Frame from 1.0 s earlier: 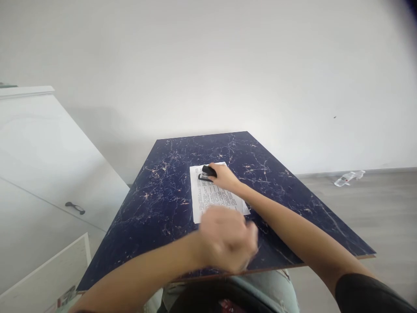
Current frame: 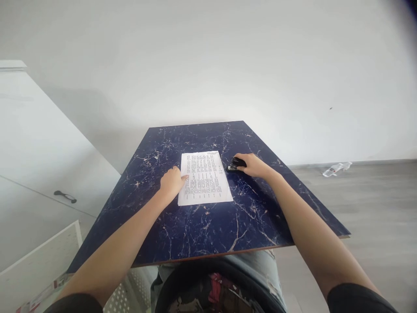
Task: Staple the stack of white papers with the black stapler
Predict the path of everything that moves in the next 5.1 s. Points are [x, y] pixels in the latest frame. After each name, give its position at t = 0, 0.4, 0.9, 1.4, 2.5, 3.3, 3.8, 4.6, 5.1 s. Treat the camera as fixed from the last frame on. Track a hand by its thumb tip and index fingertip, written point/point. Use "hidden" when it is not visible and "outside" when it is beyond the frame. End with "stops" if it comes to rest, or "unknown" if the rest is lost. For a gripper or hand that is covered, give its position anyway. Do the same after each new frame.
black stapler: [237, 164] [237, 165] [235, 165] [233, 165] [231, 168] [229, 164] [227, 163] stops
left hand: [186, 176]/[179, 175] [190, 174]/[181, 171] [217, 193]/[212, 176] [223, 201]/[214, 178] [220, 193]/[216, 181] [223, 199]/[219, 185] [222, 198]/[218, 185] stops
right hand: [239, 167]/[232, 160] [238, 167]/[232, 161] [236, 168]/[230, 161] [233, 169]/[228, 162] [231, 170]/[225, 166] [230, 166]/[223, 161] [228, 156]/[225, 162] stops

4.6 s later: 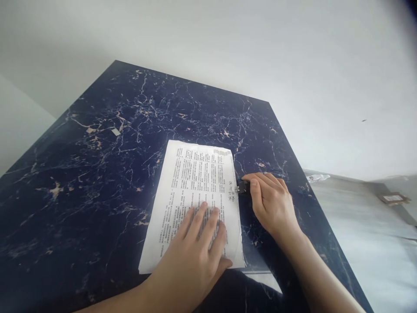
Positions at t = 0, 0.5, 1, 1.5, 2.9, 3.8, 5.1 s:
black stapler: [244, 187] [245, 187] [243, 188] [245, 187] [213, 187] [204, 187] [199, 202]
stack of white printed papers: [196, 203] [196, 203] [196, 203] [196, 203] [208, 198] [210, 209] [210, 209]
left hand: [230, 258]/[226, 225] [228, 257]/[226, 225] [227, 255]/[225, 225] [228, 257]/[226, 226] [225, 253]/[230, 232] [160, 165]/[174, 163] [153, 167]/[183, 164]
right hand: [253, 181]/[242, 182] [254, 182]/[242, 183] [249, 183]/[237, 178] [252, 182]/[240, 179] [236, 198]/[232, 188] [220, 202]/[224, 191] [239, 228]/[228, 231]

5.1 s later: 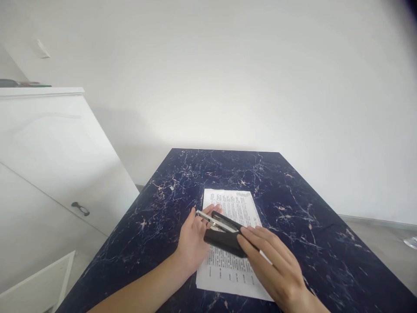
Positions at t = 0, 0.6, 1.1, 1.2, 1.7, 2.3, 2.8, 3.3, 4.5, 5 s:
black stapler: [225, 235] [226, 233] [237, 224] [236, 226] [228, 232] [224, 229] stops
small strip of staples: [172, 188] hidden hidden hidden hidden hidden hidden hidden [190, 194] hidden
left hand: [196, 206]/[212, 204] [202, 207]/[212, 207] [189, 203]/[188, 213] [188, 204]/[186, 220] [221, 236]/[230, 237] [238, 268]/[239, 253] [174, 191]/[175, 186] [174, 194]/[180, 190] [188, 193]/[191, 192] [202, 213]/[205, 211]
right hand: [255, 253]/[238, 240] [254, 262]/[231, 253] [258, 237]/[249, 228] [248, 235]/[247, 228] [234, 246]/[236, 234] [239, 260]/[225, 254] [295, 206]/[297, 206] [300, 207]/[301, 202] [299, 213]/[290, 207] [294, 213]/[284, 208]

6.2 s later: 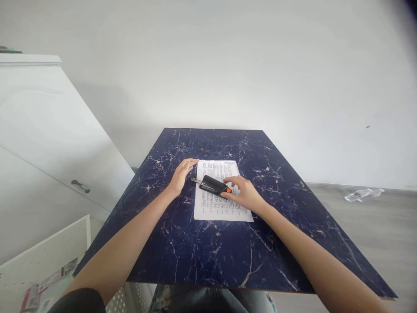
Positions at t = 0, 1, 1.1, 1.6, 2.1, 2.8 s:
left hand: [189, 162]/[198, 162] [203, 171]/[219, 187] [205, 174]/[220, 187] [206, 171]/[208, 171] [208, 172]/[203, 169] [210, 175]/[207, 170]
right hand: [223, 193]/[223, 182] [219, 201]/[216, 189] [219, 202]/[215, 190] [217, 196]/[216, 187] [219, 193]/[216, 186] [219, 194]/[220, 184]

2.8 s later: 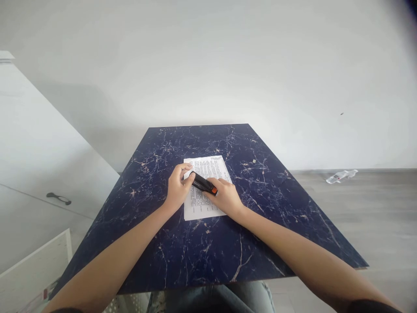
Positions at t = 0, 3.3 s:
black stapler: [204, 184] [269, 199]
left hand: [194, 174]/[192, 169] [189, 177]/[192, 180]

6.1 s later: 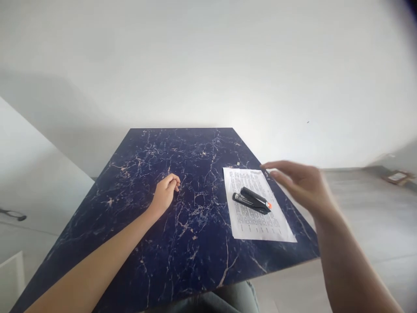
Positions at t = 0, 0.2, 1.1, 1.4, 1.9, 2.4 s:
black stapler: [252, 201] [252, 201] [152, 204] [145, 201] [151, 204] [151, 204]
stack of white printed papers: [255, 203] [255, 203] [166, 214] [155, 210] stops
left hand: [176, 181]/[179, 185] [175, 181]/[179, 185] [143, 167]/[143, 168] [138, 170]/[137, 170] [139, 172]/[138, 169] [139, 173]/[138, 169]
right hand: [272, 176]/[265, 172] [256, 199]/[251, 186] [149, 213]/[154, 205] [137, 209]/[137, 186] [234, 164]/[238, 161] [231, 165]/[227, 160]

